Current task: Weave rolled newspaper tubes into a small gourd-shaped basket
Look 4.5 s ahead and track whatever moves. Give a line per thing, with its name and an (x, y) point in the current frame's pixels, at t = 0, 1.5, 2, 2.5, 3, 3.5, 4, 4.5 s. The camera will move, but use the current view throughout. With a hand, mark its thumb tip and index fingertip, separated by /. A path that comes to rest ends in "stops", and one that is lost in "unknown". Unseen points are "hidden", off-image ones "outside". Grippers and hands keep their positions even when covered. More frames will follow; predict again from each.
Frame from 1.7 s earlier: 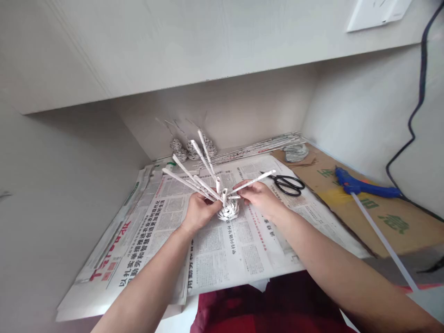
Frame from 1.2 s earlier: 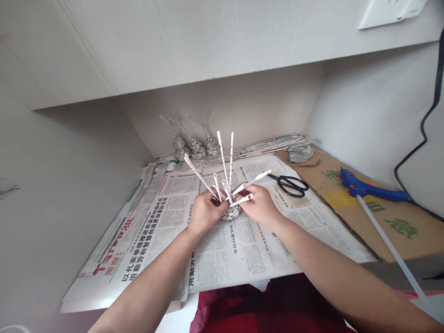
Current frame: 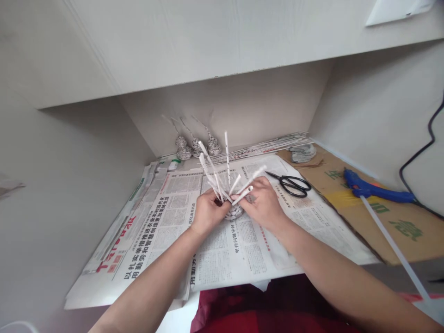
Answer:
woven newspaper gourd basket with spokes: (234, 210) (237, 210) (238, 213) (237, 215) (236, 214) (232, 201) (233, 204) (231, 205)
left hand: (227, 201)/(230, 199) (233, 202)/(236, 200) (234, 204)/(241, 207) (234, 205)/(232, 197) (235, 206)/(234, 208) (226, 195)/(226, 194) (227, 196)/(228, 195) (227, 197)/(229, 197)
right hand: (236, 197)/(237, 199) (240, 192)/(243, 193) (237, 194)/(246, 193) (237, 197)/(237, 196) (236, 204)/(228, 200) (240, 192)/(237, 187) (237, 197)/(233, 192) (235, 201)/(231, 195)

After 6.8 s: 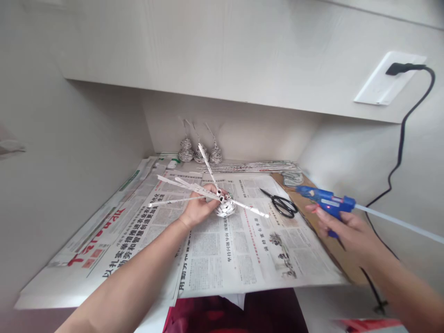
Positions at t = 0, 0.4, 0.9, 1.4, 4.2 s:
woven newspaper gourd basket with spokes: (225, 205) (231, 217) (230, 217) (231, 219) (193, 180)
left hand: (225, 199)/(223, 197) (233, 212)/(232, 208) (234, 213)/(232, 210) (234, 213)/(234, 210) (187, 173)/(184, 170)

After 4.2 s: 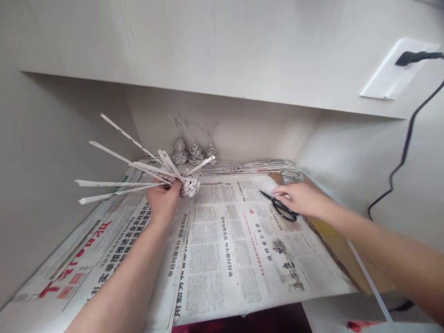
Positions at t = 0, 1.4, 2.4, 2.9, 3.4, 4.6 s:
woven newspaper gourd basket with spokes: (188, 186) (187, 182) (188, 185) (190, 186) (193, 186) (198, 195)
long rolled newspaper tube: hidden (285, 169) (296, 190) (292, 196) (284, 190) (287, 188)
left hand: (181, 178)/(178, 175) (181, 177)/(178, 179) (191, 184)/(192, 183) (192, 185)/(194, 184) (194, 186)/(196, 185) (193, 190)/(197, 190)
right hand: (281, 196)/(274, 195) (218, 169)/(213, 172) (218, 183)/(213, 186) (215, 183)/(213, 187) (203, 180)/(202, 181) (208, 185)/(204, 187)

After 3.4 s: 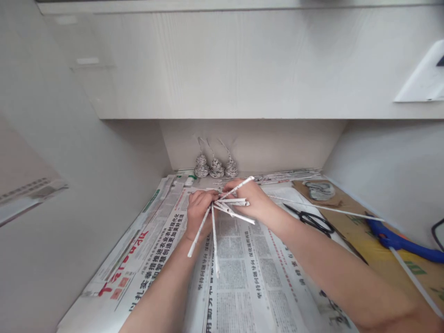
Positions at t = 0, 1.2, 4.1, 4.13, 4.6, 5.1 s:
woven newspaper gourd basket with spokes: (217, 201) (222, 209) (229, 218) (229, 218) (236, 224) (238, 229)
long rolled newspaper tube: (312, 206) (316, 204) (340, 188) (340, 186) (351, 189) (354, 206)
left hand: (218, 201)/(220, 200) (217, 204)/(220, 204) (224, 208)/(225, 204) (224, 209)/(225, 204) (232, 214)/(232, 210) (237, 216)/(239, 209)
right hand: (226, 195)/(225, 196) (230, 200)/(226, 201) outside (277, 314)/(257, 300) (243, 216)/(242, 214) (245, 218)/(247, 220)

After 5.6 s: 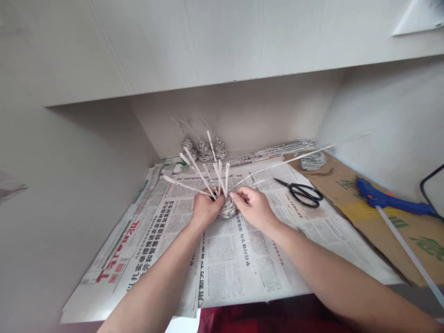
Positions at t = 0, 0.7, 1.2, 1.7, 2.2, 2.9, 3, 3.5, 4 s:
woven newspaper gourd basket with spokes: (228, 207) (228, 211) (230, 211) (232, 213) (237, 219) (238, 216) (238, 215) (237, 215) (239, 212)
long rolled newspaper tube: (302, 155) (306, 158) (296, 157) (332, 148) (267, 144) (297, 124) (302, 121) (317, 120) (282, 141)
left hand: (223, 195)/(226, 194) (226, 198)/(230, 194) (227, 200)/(230, 195) (228, 212)/(232, 200) (235, 218)/(236, 210) (233, 206)/(236, 204) (232, 203)/(233, 201) (231, 203)/(228, 200) (233, 202)/(232, 200)
right hand: (233, 194)/(233, 200) (233, 201)/(231, 198) (232, 197)/(236, 190) (235, 197)/(232, 194) (235, 201)/(229, 193) (239, 198)/(230, 192) (239, 197)/(231, 191) (238, 196)/(230, 190) (242, 185)/(240, 188)

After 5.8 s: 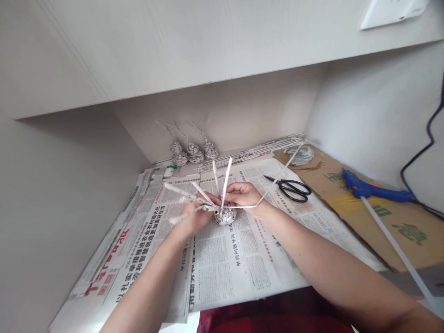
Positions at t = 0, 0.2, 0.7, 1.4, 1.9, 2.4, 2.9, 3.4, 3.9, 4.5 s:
woven newspaper gourd basket with spokes: (225, 214) (224, 214) (222, 209) (219, 207) (218, 209) (216, 207) (223, 206) (221, 201) (222, 211) (215, 208)
long rolled newspaper tube: (272, 187) (271, 189) (284, 177) (300, 180) (297, 175) (291, 177) (297, 171) (296, 170) (294, 170) (288, 171)
left hand: (219, 206)/(220, 204) (221, 209)/(219, 204) (212, 201)/(213, 203) (211, 200)/(214, 198) (211, 201)/(214, 199) (210, 200)/(212, 200) (218, 204)/(222, 202) (218, 203)/(217, 201) (218, 202)/(218, 200) (216, 200)/(214, 200)
right hand: (220, 196)/(224, 195) (219, 200)/(221, 196) (223, 195)/(221, 193) (222, 197)/(221, 199) (221, 199)/(221, 201) (220, 208)/(226, 211) (222, 192)/(220, 186) (222, 195)/(224, 196) (224, 199)/(221, 196) (216, 206)/(215, 204)

